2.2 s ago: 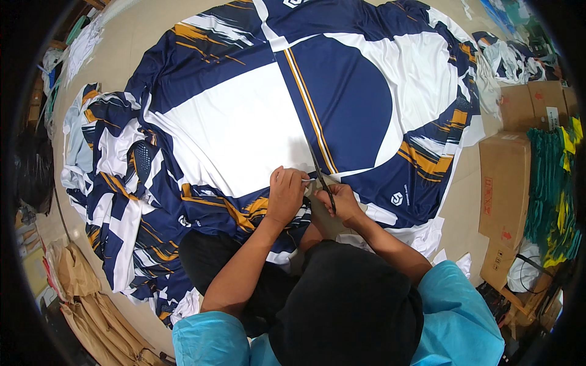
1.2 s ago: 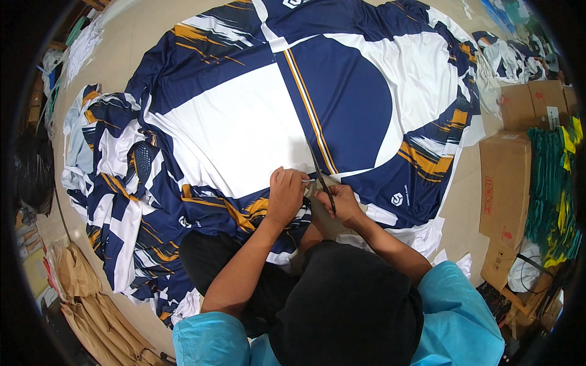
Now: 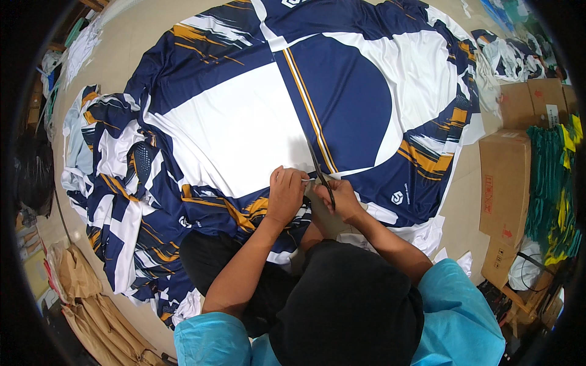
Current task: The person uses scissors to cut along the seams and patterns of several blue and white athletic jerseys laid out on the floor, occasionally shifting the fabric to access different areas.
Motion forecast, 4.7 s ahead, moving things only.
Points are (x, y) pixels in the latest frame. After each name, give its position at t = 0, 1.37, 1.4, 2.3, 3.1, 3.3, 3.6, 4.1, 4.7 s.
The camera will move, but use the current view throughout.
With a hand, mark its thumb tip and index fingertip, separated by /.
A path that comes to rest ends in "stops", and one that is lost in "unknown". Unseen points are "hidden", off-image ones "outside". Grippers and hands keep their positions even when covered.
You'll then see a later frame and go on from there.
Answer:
large black-handled scissors: (321, 178) (320, 172) (320, 172) (318, 161) (313, 147) (314, 148) (315, 150) (314, 150) (311, 145)
right hand: (314, 187)/(323, 198) (310, 177)/(319, 190) (310, 177)/(320, 190) (306, 166)/(318, 178) (300, 151)/(313, 165) (301, 153)/(314, 166) (301, 155)/(313, 167) (301, 155)/(313, 167) (299, 150)/(311, 163)

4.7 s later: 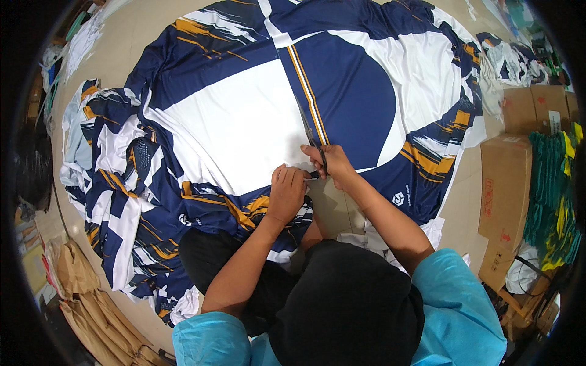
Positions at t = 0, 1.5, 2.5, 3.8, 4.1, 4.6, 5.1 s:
large black-handled scissors: (314, 144) (314, 142) (312, 138) (310, 131) (307, 123) (306, 121) (305, 118)
right hand: (302, 148)/(314, 162) (302, 147)/(314, 159) (300, 143)/(312, 156) (298, 137)/(311, 148) (296, 129)/(309, 142) (295, 127)/(307, 139) (293, 125)/(306, 136)

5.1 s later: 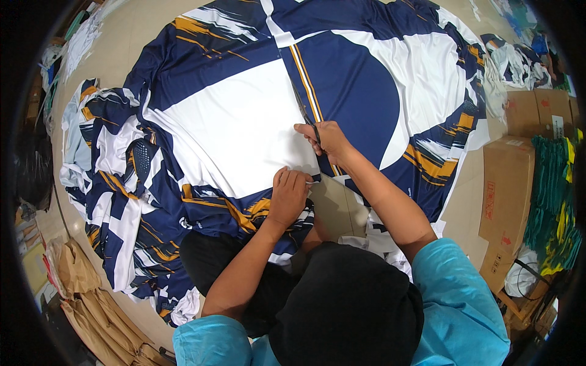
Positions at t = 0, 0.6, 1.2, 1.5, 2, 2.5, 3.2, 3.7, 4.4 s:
large black-handled scissors: (308, 120) (305, 114) (302, 108) (302, 103) (300, 99) (298, 96) (392, 146) (419, 209) (327, 43)
navy, white and gold printed jersey fabric sheet: (310, 94) (310, 95) (310, 94) (310, 94) (310, 91) (310, 91) (318, 100) (319, 161) (321, 167)
left hand: (306, 186)/(308, 178) (307, 186)/(309, 178) (306, 186)/(308, 179) (306, 186)/(308, 178) (306, 187)/(308, 179) (306, 188)/(308, 179) (270, 180)/(269, 179) (298, 291)/(304, 277) (193, 96)/(193, 75)
right hand: (295, 126)/(308, 138) (293, 119)/(308, 130) (290, 114)/(305, 124) (289, 109)/(303, 120) (287, 104)/(301, 115) (285, 102)/(298, 112) (386, 161)/(391, 158) (416, 225)/(421, 225) (348, 50)/(349, 48)

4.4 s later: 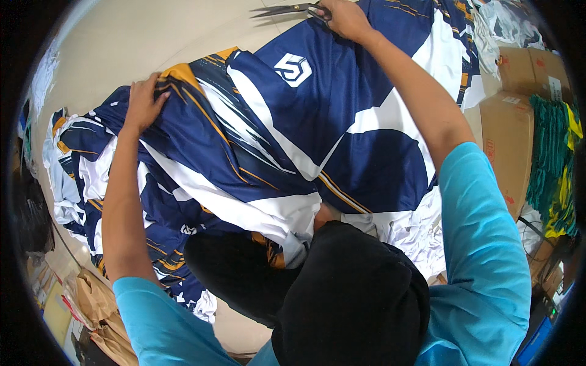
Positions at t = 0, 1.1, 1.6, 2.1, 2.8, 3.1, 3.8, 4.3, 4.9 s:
large black-handled scissors: (298, 9) (366, 11) hidden hidden (397, 96) (402, 109) (354, 84) (372, 106) (368, 137)
navy, white and gold printed jersey fabric sheet: (311, 142) (291, 95) (289, 94) (293, 96) (299, 99) (307, 106) (297, 110) (300, 110) (300, 117)
left hand: (163, 96)/(157, 74) (162, 92)/(149, 81) (145, 58)/(143, 59) (176, 65)/(156, 51) (234, 203)/(198, 168) (227, 185)/(206, 201) (163, 127)/(138, 115) (270, 197)/(260, 178) (240, 144)/(220, 124)
right hand: (323, 14)/(324, 12) (360, 28)/(373, 27) outside unknown

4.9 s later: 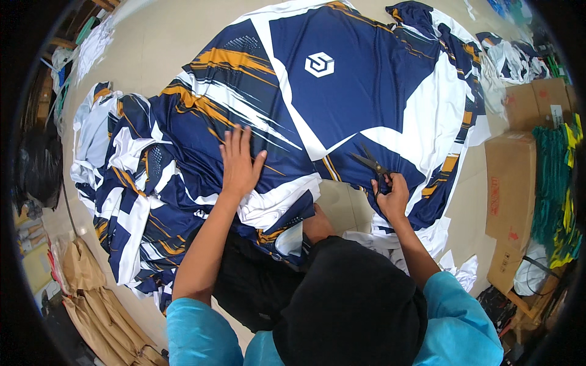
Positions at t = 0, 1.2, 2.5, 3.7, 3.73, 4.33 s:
large black-handled scissors: (376, 167) (341, 225) (332, 209) stops
navy, white and gold printed jersey fabric sheet: (318, 140) (318, 146) stops
left hand: (262, 154)/(248, 133) (311, 203)/(302, 195) (309, 202)/(306, 194) stops
right hand: (374, 181)/(388, 179) (340, 244)/(348, 252) (328, 224)/(336, 234) stops

